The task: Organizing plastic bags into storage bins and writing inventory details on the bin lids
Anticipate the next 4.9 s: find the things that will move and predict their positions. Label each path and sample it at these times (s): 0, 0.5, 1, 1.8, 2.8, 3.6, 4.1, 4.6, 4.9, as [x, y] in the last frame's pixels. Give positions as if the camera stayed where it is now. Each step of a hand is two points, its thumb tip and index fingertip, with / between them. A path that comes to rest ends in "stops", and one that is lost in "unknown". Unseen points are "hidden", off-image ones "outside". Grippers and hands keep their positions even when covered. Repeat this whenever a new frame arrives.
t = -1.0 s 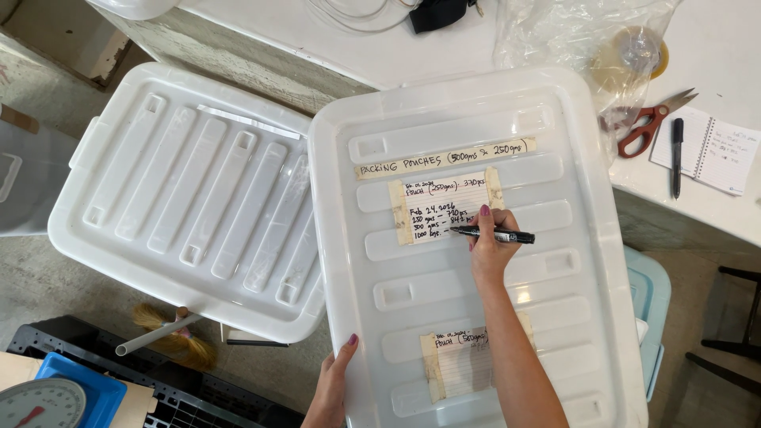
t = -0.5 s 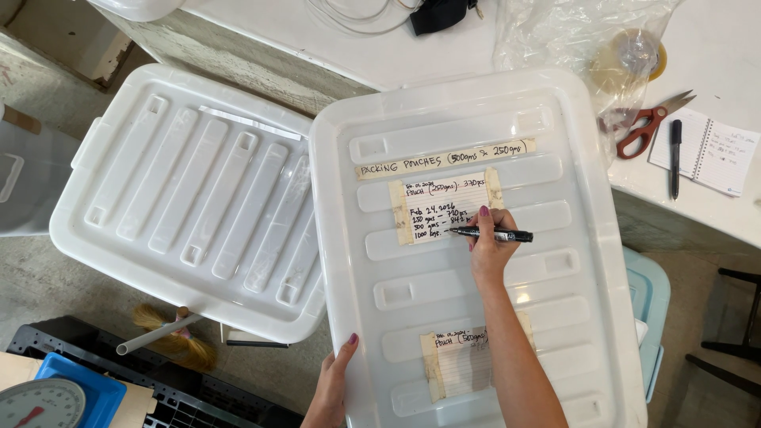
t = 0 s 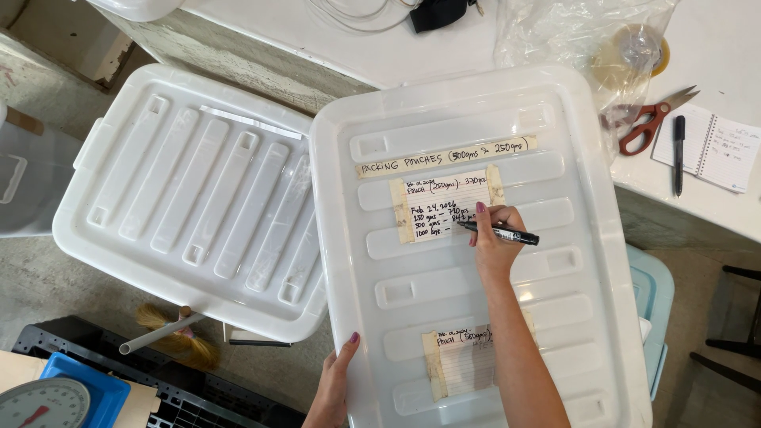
black permanent marker with white label: [498, 232] [493, 235] [492, 235] [498, 236] [505, 232] [510, 233] [514, 233] stops
right hand: [482, 204]/[490, 229] [477, 208]/[484, 232] [478, 209]/[483, 232] [489, 209]/[491, 233] [494, 207]/[499, 230] [502, 210]/[503, 231] [505, 211]/[507, 232] [510, 210]/[512, 231] [512, 207]/[513, 229]

